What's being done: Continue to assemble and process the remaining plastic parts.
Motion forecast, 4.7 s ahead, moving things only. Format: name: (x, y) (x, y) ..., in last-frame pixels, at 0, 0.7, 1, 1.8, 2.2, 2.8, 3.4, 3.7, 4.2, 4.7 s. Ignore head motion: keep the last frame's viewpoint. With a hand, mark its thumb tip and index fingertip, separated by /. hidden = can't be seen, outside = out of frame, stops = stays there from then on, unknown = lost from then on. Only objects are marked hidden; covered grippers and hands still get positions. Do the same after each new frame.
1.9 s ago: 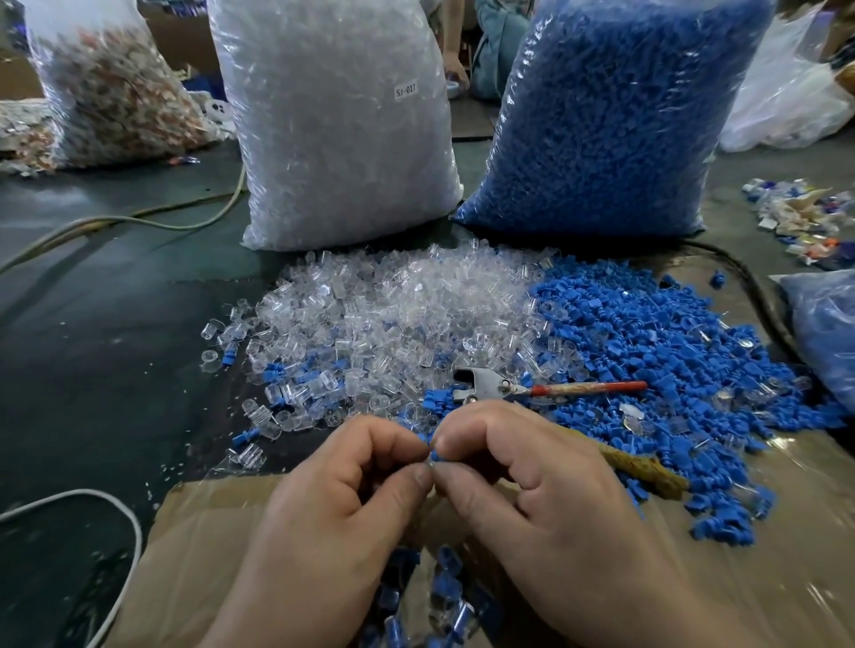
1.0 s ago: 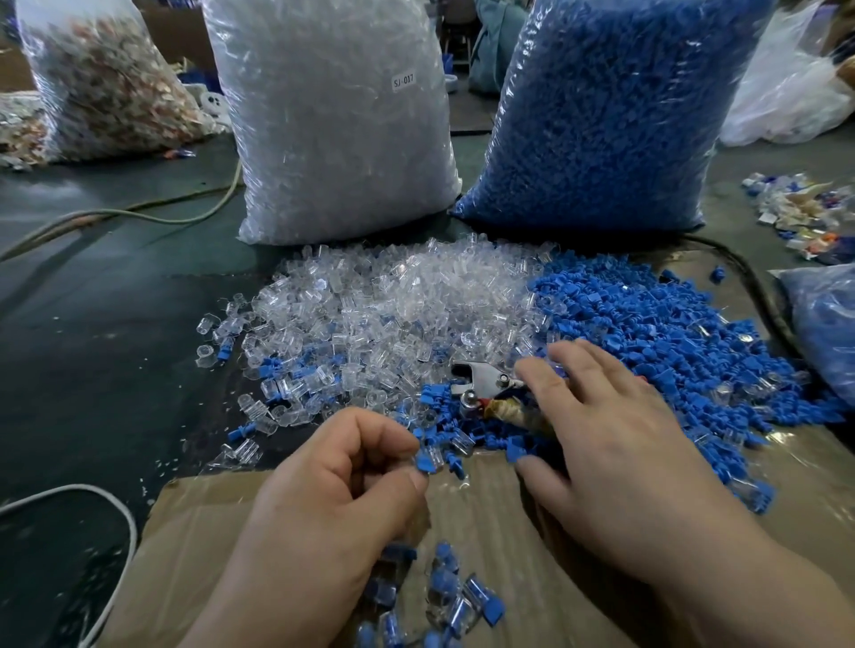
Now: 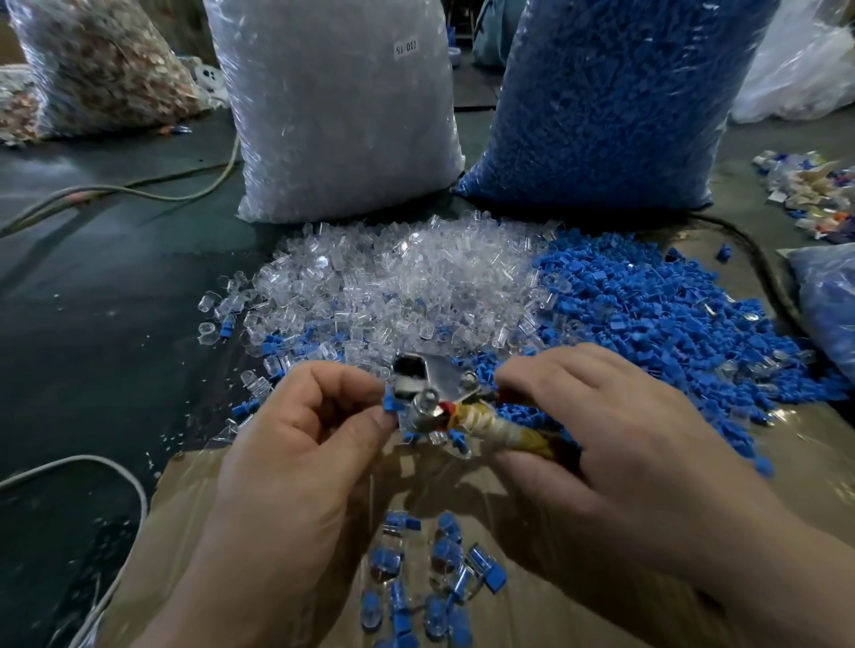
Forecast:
pliers with red and yellow handles: (492, 417) (496, 432) (512, 395) (539, 389) stops
blue and clear plastic connector: (390, 399) (391, 408) (394, 425) (437, 434) (459, 468) hidden hidden hidden hidden hidden
left hand: (391, 426)/(392, 402) (402, 427)/(383, 393) (388, 437)/(392, 418) (430, 410)/(430, 430) (442, 461)/(451, 461) (442, 458)/(424, 468) (428, 476)/(428, 453) (435, 479)/(438, 434) (416, 448)/(414, 430) (427, 460)/(436, 427)
right hand: (496, 452)/(490, 376) (490, 465)/(483, 404) (504, 428)/(518, 364) (455, 446)/(470, 462) (470, 458)/(494, 511) (407, 461)/(446, 433) (420, 456)/(443, 456) (427, 463)/(437, 453) (440, 461)/(441, 455) (439, 453)/(434, 434)

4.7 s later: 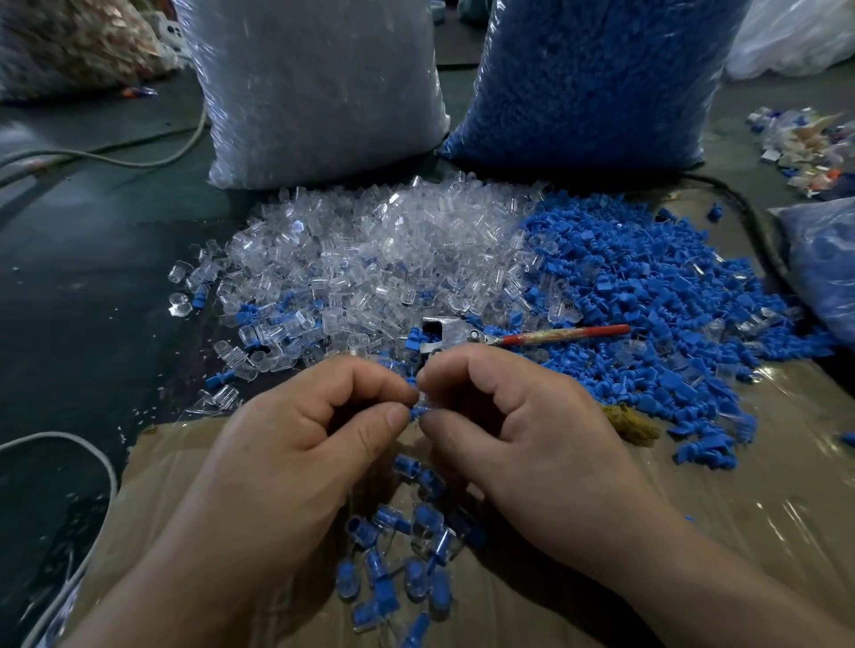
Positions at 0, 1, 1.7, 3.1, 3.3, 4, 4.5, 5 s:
pliers with red and yellow handles: (518, 342) (518, 342) (501, 361) (464, 372) (464, 370) (465, 381) (481, 355) (507, 353)
blue and clear plastic connector: (417, 408) (393, 380) (385, 379) (356, 343) (354, 342) (356, 344) (381, 388) (418, 402)
left hand: (403, 421)/(415, 389) (405, 431)/(381, 374) (378, 402)/(382, 382) (355, 369)/(346, 346) (366, 355)/(341, 346) (366, 373)/(343, 349) (372, 388)/(366, 385) (417, 405)/(411, 392)
right hand: (418, 414)/(412, 395) (447, 386)/(434, 333) (496, 380)/(511, 336) (474, 417)/(461, 343) (471, 419)/(461, 337) (468, 418)/(460, 360) (471, 381)/(495, 323) (422, 400)/(449, 405)

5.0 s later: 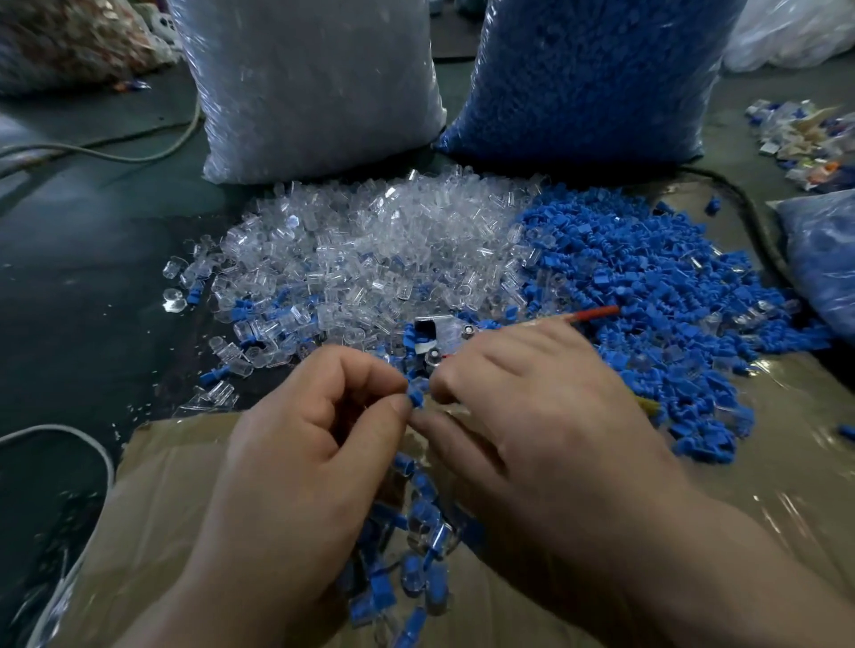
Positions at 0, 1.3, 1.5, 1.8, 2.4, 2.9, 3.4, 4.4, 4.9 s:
blue and clear plastic connector: hidden hidden hidden hidden (359, 369) (407, 374) (367, 383) (389, 382) (383, 382)
left hand: (413, 400)/(408, 388) (411, 460)/(409, 466) (371, 393)/(346, 360) (398, 413)/(388, 368) (369, 370)/(366, 361) (399, 372)/(374, 369) (360, 396)/(362, 389) (392, 400)/(399, 364) (385, 393)/(395, 374)
right hand: (418, 395)/(446, 400) (423, 480)/(446, 480) (407, 431)/(407, 401) (383, 419)/(390, 372) (428, 401)/(438, 393) (395, 394)/(399, 369) (391, 420)/(391, 385) (437, 382)/(425, 367) (415, 401)/(408, 373)

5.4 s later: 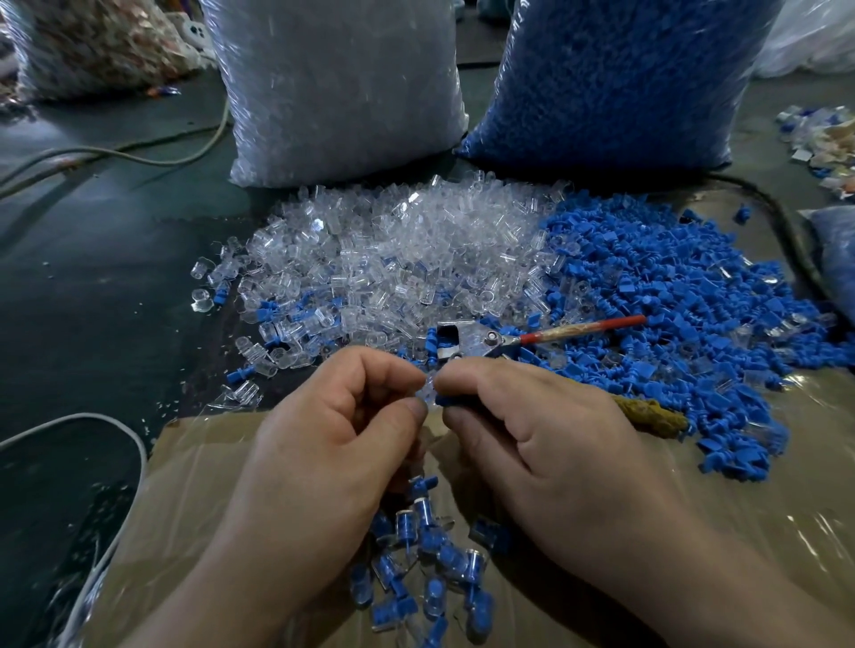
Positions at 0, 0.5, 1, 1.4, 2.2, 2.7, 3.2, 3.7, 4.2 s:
pliers with red and yellow handles: (529, 347) (529, 347) (529, 347) (513, 365) (526, 317) (497, 400) (493, 404) (499, 405) (496, 411)
blue and clear plastic connector: (429, 394) (439, 393) (413, 387) (407, 385) (397, 373) (394, 379) (394, 381) (397, 381) (405, 375)
left hand: (421, 399)/(426, 384) (436, 417)/(436, 386) (436, 417)/(402, 367) (421, 397)/(401, 371) (395, 405)/(391, 364) (431, 395)/(394, 369) (399, 395)/(383, 370) (412, 388)/(393, 369) (398, 415)/(400, 381)
right hand: (443, 407)/(424, 390) (446, 395)/(436, 394) (459, 411)/(460, 312) (501, 396)/(511, 305) (524, 356)/(532, 293) (503, 435)/(484, 350) (498, 442)/(479, 367) (497, 444)/(476, 354) (496, 448)/(485, 383)

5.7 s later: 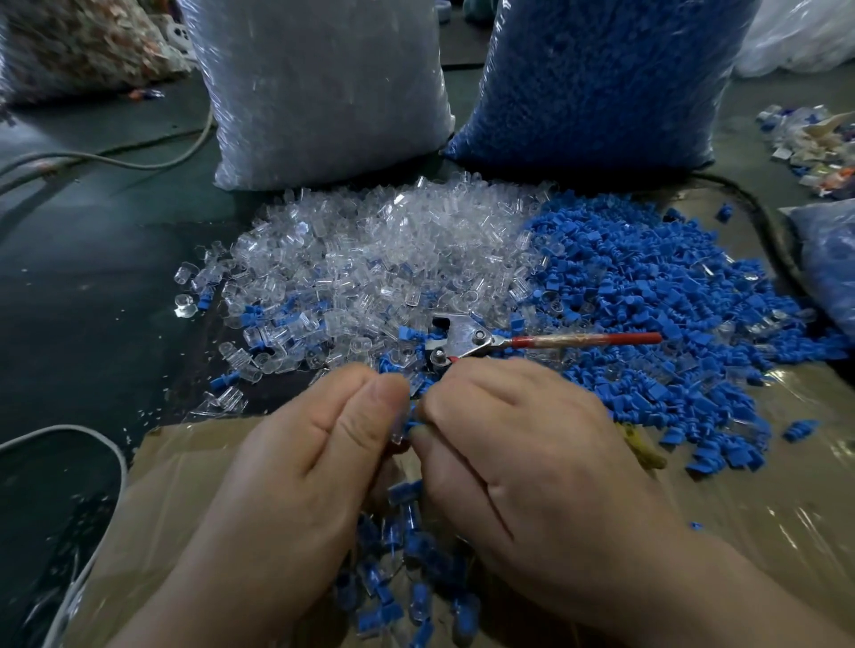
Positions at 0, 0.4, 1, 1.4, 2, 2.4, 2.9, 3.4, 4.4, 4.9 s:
blue and clear plastic connector: (412, 417) (428, 432) hidden hidden hidden hidden hidden hidden hidden hidden
blue and clear plastic connector: hidden hidden hidden hidden hidden hidden (394, 398) (430, 410) (423, 408) (418, 416)
left hand: (406, 387)/(406, 416) (421, 411)/(414, 427) (411, 406)/(396, 383) (413, 428)/(415, 401) (417, 441)/(414, 411) (408, 413)/(397, 409) (395, 403)/(415, 379) (416, 418)/(439, 391) (410, 415)/(432, 401) (420, 429)/(429, 389)
right hand: (408, 423)/(446, 452) (433, 439)/(472, 470) (418, 445)/(442, 445) (402, 423)/(424, 377) (399, 432)/(430, 416) (442, 417)/(424, 391) (460, 424)/(442, 414) (461, 384)/(460, 367) (429, 400)/(419, 387) (432, 429)/(405, 400)

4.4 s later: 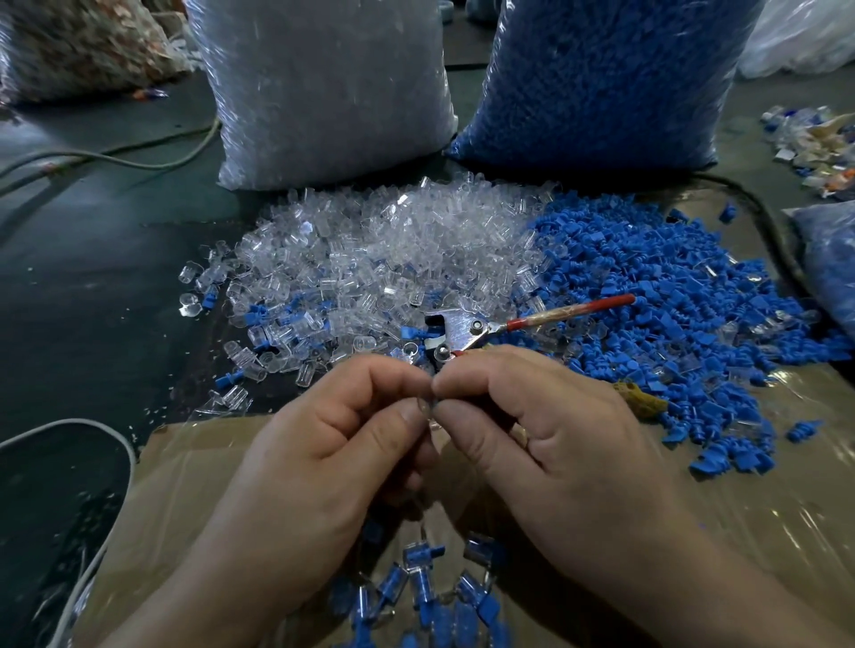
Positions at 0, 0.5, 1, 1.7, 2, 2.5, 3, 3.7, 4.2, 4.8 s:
pliers with red and yellow handles: (518, 337) (518, 337) (518, 337) (508, 360) (493, 359) (482, 391) (485, 381) (472, 336) stops
blue and clear plastic connector: (430, 408) (425, 416) (403, 384) (400, 382) (393, 375) (390, 368) (382, 358) (429, 399) (424, 394) (398, 434)
left hand: (418, 415)/(439, 400) (427, 428)/(435, 389) (412, 420)/(400, 375) (396, 397)/(399, 376) (397, 394)/(382, 367) (386, 388)/(382, 367) (376, 378)/(370, 356) (423, 416)/(427, 383) (426, 398)/(416, 400) (399, 421)/(396, 419)
right hand: (437, 400)/(426, 387) (440, 428)/(412, 399) (487, 389)/(502, 290) (500, 388)/(505, 321) (510, 401)/(491, 316) (489, 430)/(475, 353) (483, 414)/(478, 338) (433, 408)/(452, 413) (431, 390)/(457, 415) (447, 472)/(486, 428)

